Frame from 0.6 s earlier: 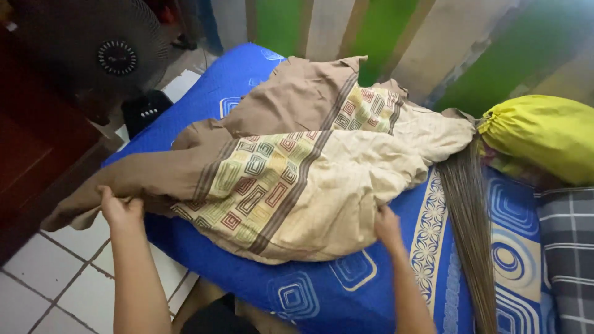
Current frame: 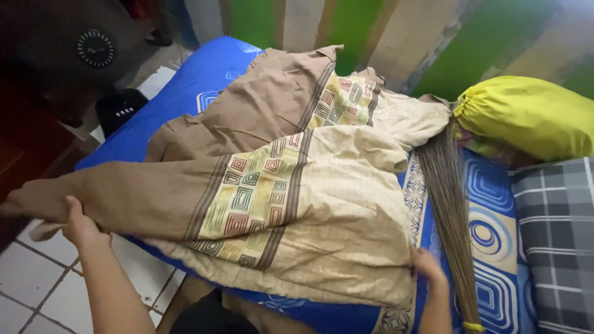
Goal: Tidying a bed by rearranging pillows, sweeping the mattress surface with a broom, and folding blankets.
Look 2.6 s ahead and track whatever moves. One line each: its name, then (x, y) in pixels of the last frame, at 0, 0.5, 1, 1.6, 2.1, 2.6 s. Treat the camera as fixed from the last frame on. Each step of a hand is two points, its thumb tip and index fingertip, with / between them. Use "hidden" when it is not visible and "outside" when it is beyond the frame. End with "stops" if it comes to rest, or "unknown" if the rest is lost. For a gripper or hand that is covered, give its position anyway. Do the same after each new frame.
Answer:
brown and cream patterned blanket: (274, 176) (256, 173) (266, 184) (277, 179) (288, 167) (272, 145)
left hand: (70, 193)/(71, 204) (9, 176)/outside (45, 220)/(32, 236) (192, 140)/(156, 124) (212, 131)/(198, 121) (178, 112)/(137, 100)
right hand: (405, 242)/(416, 240) (422, 276)/(428, 297) (379, 236)/(381, 242) (399, 199)/(410, 201) (379, 183)/(395, 185) (381, 177)/(403, 184)

